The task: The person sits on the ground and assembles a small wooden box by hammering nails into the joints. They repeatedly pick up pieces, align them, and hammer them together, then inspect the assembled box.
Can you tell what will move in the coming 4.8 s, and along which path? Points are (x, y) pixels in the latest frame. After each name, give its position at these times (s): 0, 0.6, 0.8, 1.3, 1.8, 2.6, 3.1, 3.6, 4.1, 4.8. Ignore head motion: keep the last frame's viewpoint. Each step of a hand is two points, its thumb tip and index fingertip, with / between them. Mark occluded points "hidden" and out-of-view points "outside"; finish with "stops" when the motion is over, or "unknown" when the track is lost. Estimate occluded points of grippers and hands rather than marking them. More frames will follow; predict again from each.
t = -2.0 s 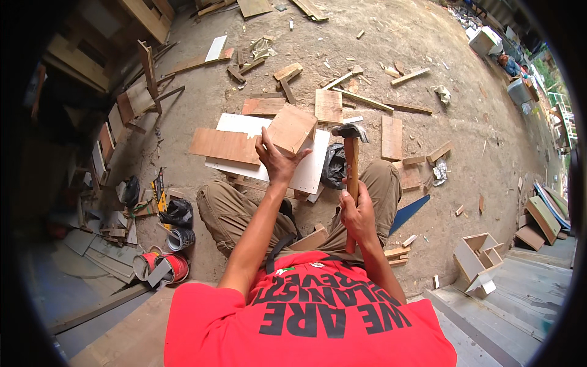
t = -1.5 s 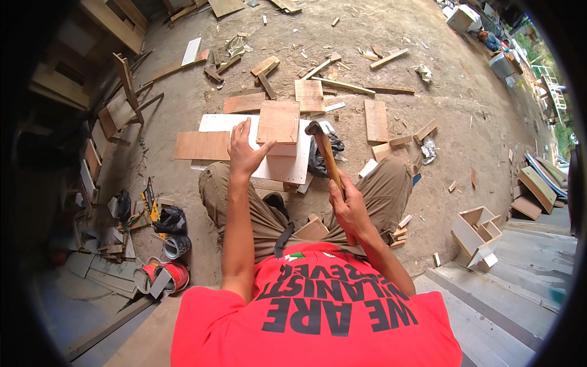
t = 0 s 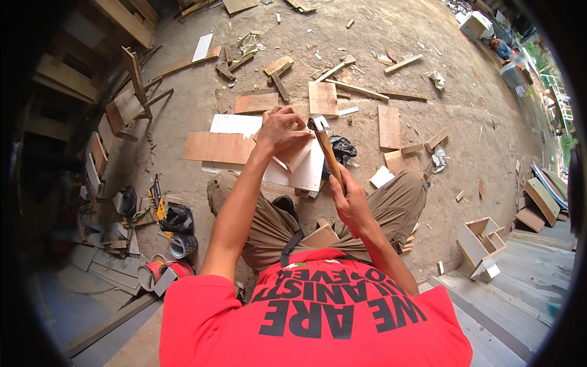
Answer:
claw hammer with wooden handle: (330, 158) (334, 158) (333, 156) (337, 158) (337, 154) (344, 156) (333, 154) (338, 149) (335, 156) (326, 157)
right hand: (332, 179)/(335, 164) (337, 180)/(340, 165) (335, 179)/(338, 164) (338, 180)/(341, 167) (334, 181)/(338, 163) (346, 178)/(345, 166) (338, 184)/(343, 161) (337, 187)/(345, 161) (338, 185)/(345, 165) (331, 185)/(337, 163)

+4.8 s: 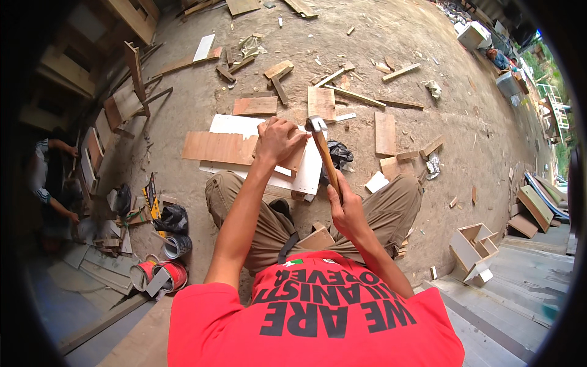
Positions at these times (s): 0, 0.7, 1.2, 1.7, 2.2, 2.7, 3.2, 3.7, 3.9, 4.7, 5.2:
claw hammer with wooden handle: (327, 160) (328, 156) (333, 153) (328, 160) (327, 157) (326, 162) (329, 157) (324, 161) (330, 158) (337, 151) (346, 139)
left hand: (307, 136)/(295, 130) (308, 136)/(296, 131) (307, 136)/(295, 131) (307, 136)/(296, 131) (303, 135)/(296, 131) (306, 137)/(296, 130) (294, 126)/(291, 126) (295, 126)/(290, 128) (296, 125)/(291, 128) (295, 123)/(290, 127) (289, 118)/(278, 121)
right hand: (331, 187)/(337, 166) (332, 185)/(337, 164) (333, 183)/(339, 162) (332, 186)/(338, 166) (330, 190)/(334, 170) (331, 187)/(336, 167) (329, 190)/(335, 170) (327, 191)/(333, 172) (331, 192)/(336, 171) (337, 184)/(342, 166) (338, 180)/(344, 155)

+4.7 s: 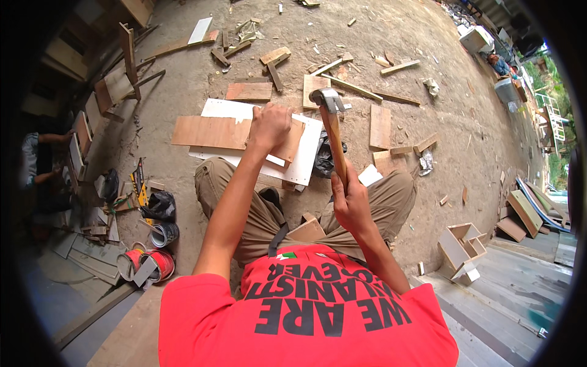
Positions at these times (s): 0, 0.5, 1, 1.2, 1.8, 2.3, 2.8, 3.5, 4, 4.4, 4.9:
claw hammer with wooden handle: (335, 142) (346, 131) (349, 133) (339, 130) (354, 128) (344, 146) (336, 173) (335, 183) (326, 135) (365, 144) (340, 167)
left hand: (290, 111)/(285, 115) (284, 105)/(273, 108) stops
right hand: (333, 176)/(338, 158) (336, 174)/(343, 147) (343, 179)/(348, 158) (334, 170)/(336, 150) (340, 172)/(341, 154) (344, 189)/(337, 186) (341, 201)/(337, 205) (342, 206)/(338, 213) (331, 170)/(325, 172) (365, 192)/(352, 191) (345, 198)/(337, 203)

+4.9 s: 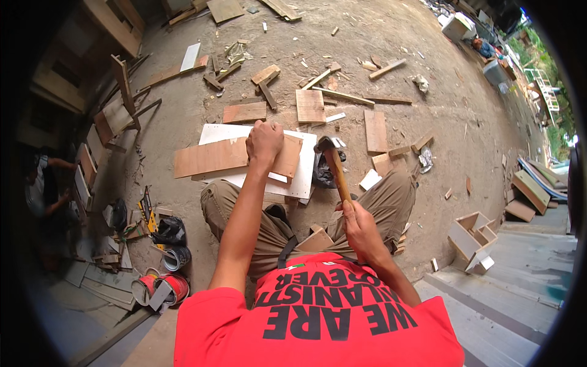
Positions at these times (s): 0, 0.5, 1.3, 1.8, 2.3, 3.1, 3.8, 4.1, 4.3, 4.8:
claw hammer with wooden handle: (338, 175) (325, 148) (327, 178) (372, 135) (373, 149) (394, 120) (385, 121) (331, 160) (346, 147) (326, 163)
right hand: (345, 204)/(339, 209) (328, 182)/(326, 174) (332, 201)/(333, 203) (353, 183)/(345, 179) (370, 189)/(361, 194) (371, 174)/(361, 167) (369, 171)/(361, 168) (334, 184)/(336, 188) (345, 179)/(344, 182) (332, 185)/(335, 189)

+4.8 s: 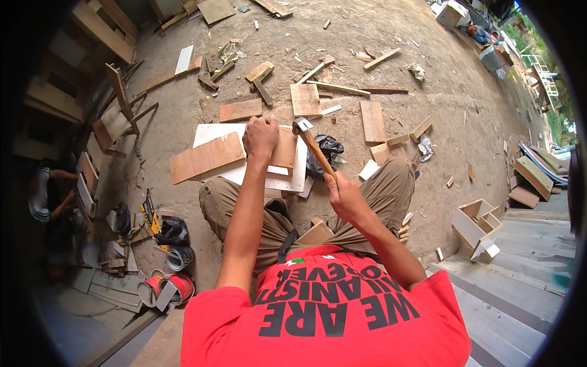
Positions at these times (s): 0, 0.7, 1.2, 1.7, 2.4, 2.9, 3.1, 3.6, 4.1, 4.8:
claw hammer with wooden handle: (319, 154) (338, 153) (346, 161) (336, 170) stops
small open-ended plywood box: (276, 149) (282, 160) (298, 138) (268, 184) (255, 137) (264, 76) (273, 61) outside outside (278, 154)
left hand: (272, 117)/(266, 125) (281, 131)/(273, 143) (261, 113)/(273, 138) (215, 158)/(245, 172) (242, 195)/(206, 132) (198, 103)/(212, 66) (204, 97)/(205, 39) (109, 1)/outside unknown
right hand: (327, 175)/(331, 179) (335, 161)/(340, 169) (343, 167)/(350, 171) (293, 176)/(298, 157) (299, 127)/(297, 102) (316, 81)/(341, 26) (318, 61)/(353, 9) outside outside (310, 111)/(299, 116)

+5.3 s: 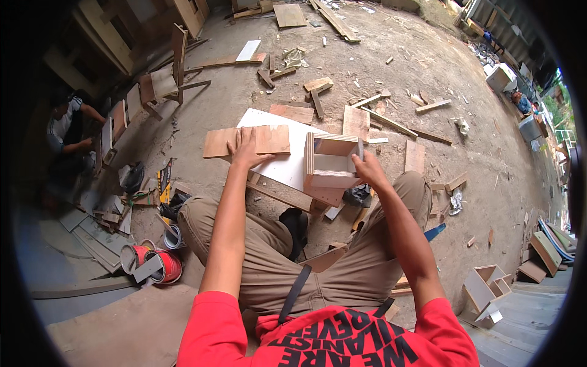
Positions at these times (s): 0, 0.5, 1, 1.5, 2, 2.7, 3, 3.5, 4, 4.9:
small open-ended plywood box: (333, 161) (324, 154) (309, 160) (312, 161) (311, 163) (309, 165) (308, 160) (310, 153) (315, 157) (322, 192)
long thin plywood board: (248, 141) (285, 162) (279, 163) (279, 163) (279, 163) (279, 163) (279, 163) (276, 159) (278, 169) (284, 188)
left hand: (276, 159)/(252, 126) (279, 148)/(272, 143) (275, 141)/(289, 144) (278, 145)/(292, 145) (275, 145)/(288, 145) (276, 144)/(289, 146) (270, 139)/(288, 146) (267, 178)/(262, 135) (280, 194)/(265, 151) (292, 208)/(291, 165)
right hand: (352, 154)/(353, 156) (346, 153)/(349, 158) (350, 160)/(338, 162) (355, 159)/(342, 155) (349, 160)/(342, 155) (337, 162)/(341, 156) (336, 158)/(339, 153) (366, 140)/(347, 135) (353, 142)/(341, 137) (357, 165)/(348, 162)

